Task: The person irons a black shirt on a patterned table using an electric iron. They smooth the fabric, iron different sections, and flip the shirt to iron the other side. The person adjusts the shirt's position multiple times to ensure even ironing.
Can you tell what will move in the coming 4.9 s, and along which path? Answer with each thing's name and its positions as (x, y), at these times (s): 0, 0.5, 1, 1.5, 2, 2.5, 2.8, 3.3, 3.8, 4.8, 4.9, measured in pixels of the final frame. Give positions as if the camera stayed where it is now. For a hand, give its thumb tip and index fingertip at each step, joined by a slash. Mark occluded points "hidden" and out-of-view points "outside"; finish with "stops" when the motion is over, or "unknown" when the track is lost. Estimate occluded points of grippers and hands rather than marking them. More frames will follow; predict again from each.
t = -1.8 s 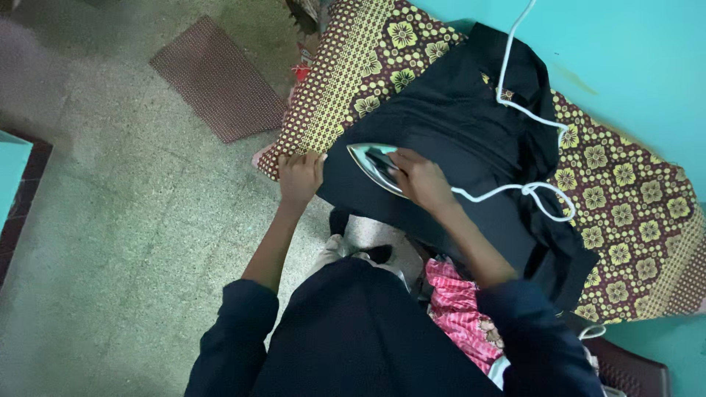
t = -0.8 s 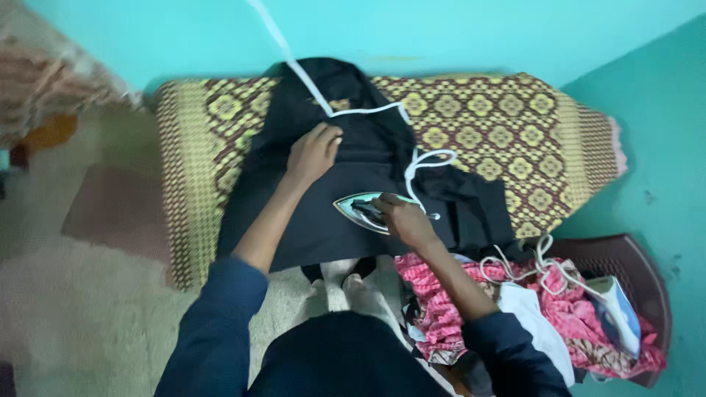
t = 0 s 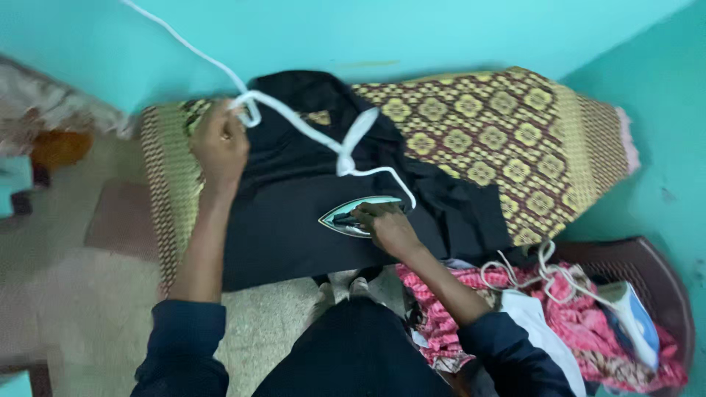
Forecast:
electric iron with black handle: (362, 217) (267, 212) (353, 202) (288, 201) (262, 198) (248, 199) (244, 197) (252, 196) (238, 195) (291, 207) (277, 210)
left hand: (231, 110)/(232, 102) (164, 159)/(130, 135) (246, 179)/(233, 176) (244, 173)/(229, 173) (217, 177)/(214, 173) (227, 215)/(220, 224) (218, 229)/(216, 242) (216, 230)/(215, 249) stops
right hand: (368, 227)/(353, 215) (272, 217)/(262, 204) (365, 204)/(362, 189) (293, 205)/(286, 186) (270, 198)/(263, 180) (252, 193)/(244, 176) (248, 191)/(240, 175) (253, 191)/(242, 174) (237, 191)/(227, 174) (296, 201)/(286, 186) (281, 205)/(274, 190)

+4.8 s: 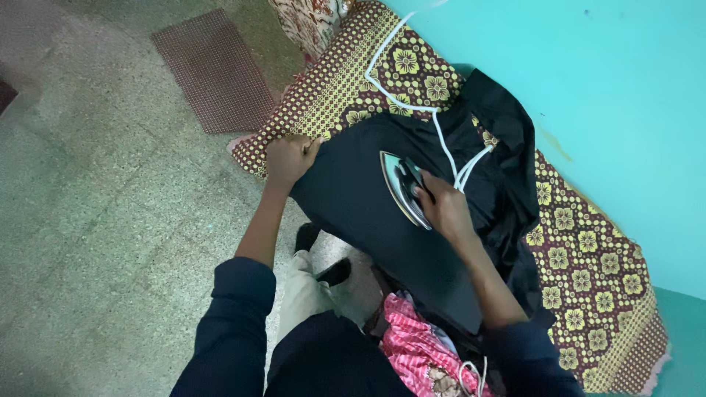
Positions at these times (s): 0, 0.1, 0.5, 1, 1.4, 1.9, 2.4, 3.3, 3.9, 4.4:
electric iron with black handle: (408, 189) (395, 180) (370, 159) (359, 153) (406, 175) (380, 138) (383, 133) (440, 196) (377, 140) (371, 158)
left hand: (321, 141)/(303, 156) (320, 140)/(303, 157) (319, 139)/(302, 157) (310, 135)/(305, 138) (313, 135)/(304, 142) (313, 135)/(303, 147) (313, 131)/(302, 145) (313, 129)/(304, 140) (312, 137)/(306, 138) (314, 136)/(303, 145)
right hand: (418, 189)/(421, 170) (404, 180)/(409, 164) (376, 158)/(379, 139) (368, 155)/(371, 134) (415, 174)/(421, 160) (386, 138)/(394, 116) (388, 135)/(396, 115) (453, 200)/(458, 183) (384, 138)/(391, 119) (382, 159)/(383, 142)

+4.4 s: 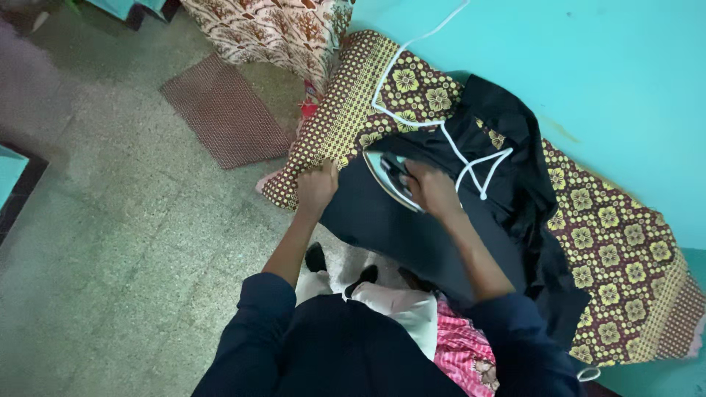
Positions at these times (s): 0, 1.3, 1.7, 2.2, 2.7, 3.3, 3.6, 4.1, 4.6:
electric iron with black handle: (395, 179) (379, 177) (378, 190) (355, 182) (418, 192) (392, 162) (414, 186) (387, 145) (384, 140)
left hand: (336, 164)/(327, 173) (321, 220)/(323, 224) (322, 220)/(323, 222) (320, 219)/(322, 221) (325, 217)/(319, 221) (351, 168)/(339, 160) (350, 161)/(339, 159) stops
right hand: (405, 178)/(404, 162) (384, 175)/(385, 162) (393, 196)/(381, 180) (366, 183)/(351, 173) (430, 192)/(430, 178) (399, 162)/(404, 148) (424, 185)/(427, 170) (392, 145)/(398, 131) (389, 139)/(395, 121)

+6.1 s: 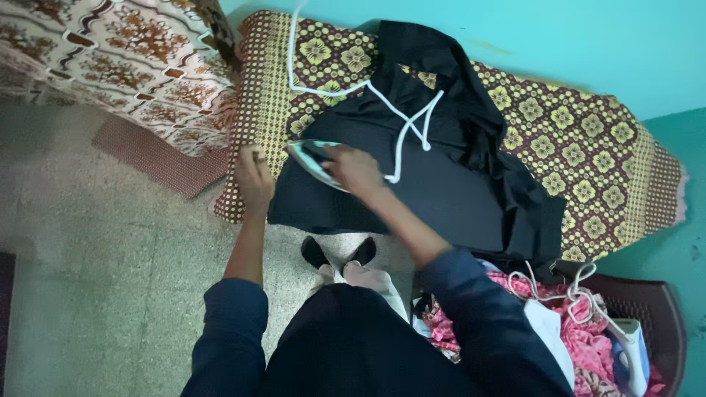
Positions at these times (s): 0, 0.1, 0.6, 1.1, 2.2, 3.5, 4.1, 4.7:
electric iron with black handle: (322, 162) (317, 159) (386, 174) (462, 186) (451, 186) (484, 188) (483, 191) (453, 171)
black shirt: (414, 160) (414, 160) (414, 160) (414, 160) (414, 160) (428, 169) (425, 161) (424, 158)
left hand: (261, 155)/(259, 150) (264, 159)/(263, 155) (300, 166)/(279, 169) (301, 167)/(279, 169) (299, 152)/(285, 156) (454, 152)/(457, 143) (342, 120)/(324, 107) (327, 114)/(318, 116)
right hand: (325, 167)/(326, 150) (311, 162)/(312, 146) (391, 176)/(392, 162) (474, 185)/(481, 172) (457, 187)/(464, 174) (492, 190)/(499, 186) (491, 191)/(496, 181) (461, 173)/(464, 158)

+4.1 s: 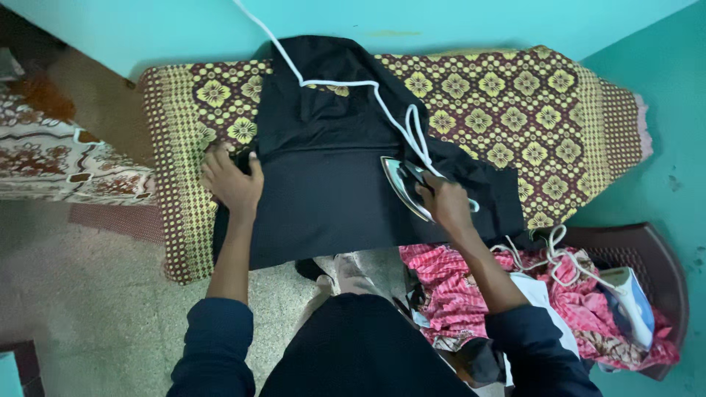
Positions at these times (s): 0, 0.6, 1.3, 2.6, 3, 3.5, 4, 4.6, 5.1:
electric iron with black handle: (411, 187) (372, 178) (310, 166) (239, 166) (240, 170) (292, 200) (255, 196) (266, 195) (276, 194)
black shirt: (347, 171) (350, 166) (345, 161) (347, 155) stops
left hand: (252, 154)/(229, 146) (241, 149)/(234, 152) (234, 143)/(227, 145) (213, 209)/(203, 204) (221, 228)/(198, 212) (224, 227)/(204, 215) (223, 237)/(206, 235) (216, 229)/(213, 233) (212, 234)/(205, 235)
right hand: (419, 187)/(423, 175) (380, 178)/(380, 161) (313, 167)/(313, 149) (241, 164)/(235, 147) (240, 167)/(234, 149) (296, 200)/(292, 184) (256, 194)/(252, 178) (272, 198)/(268, 183) (282, 196)/(279, 180)

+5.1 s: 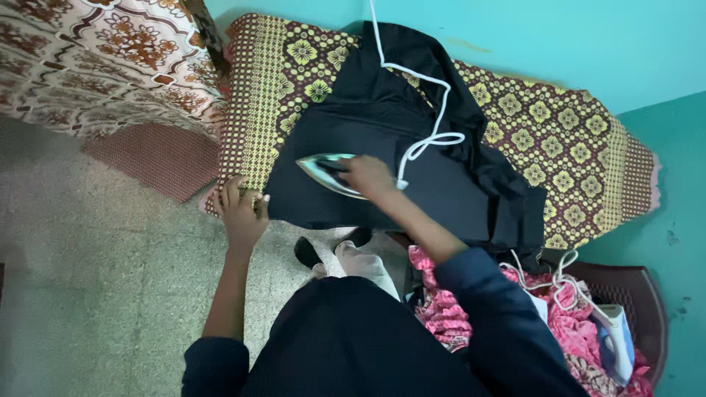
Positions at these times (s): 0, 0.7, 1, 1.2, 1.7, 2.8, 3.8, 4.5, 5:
electric iron with black handle: (335, 174) (343, 182) (309, 180) (346, 174) (407, 151) (369, 129) (335, 120) (447, 170) (466, 175)
left hand: (267, 198)/(259, 198) (267, 205)/(258, 198) (268, 204)/(250, 195) (268, 202)/(251, 193) (296, 156)/(272, 139) (285, 151)/(279, 131) stops
right hand: (342, 177)/(340, 162) (350, 184)/(341, 173) (308, 182)/(309, 169) (352, 176)/(355, 163) (415, 147)/(417, 131) (376, 124)/(372, 110) (337, 118)/(333, 100) (458, 168)/(461, 157) (476, 172)/(482, 167)

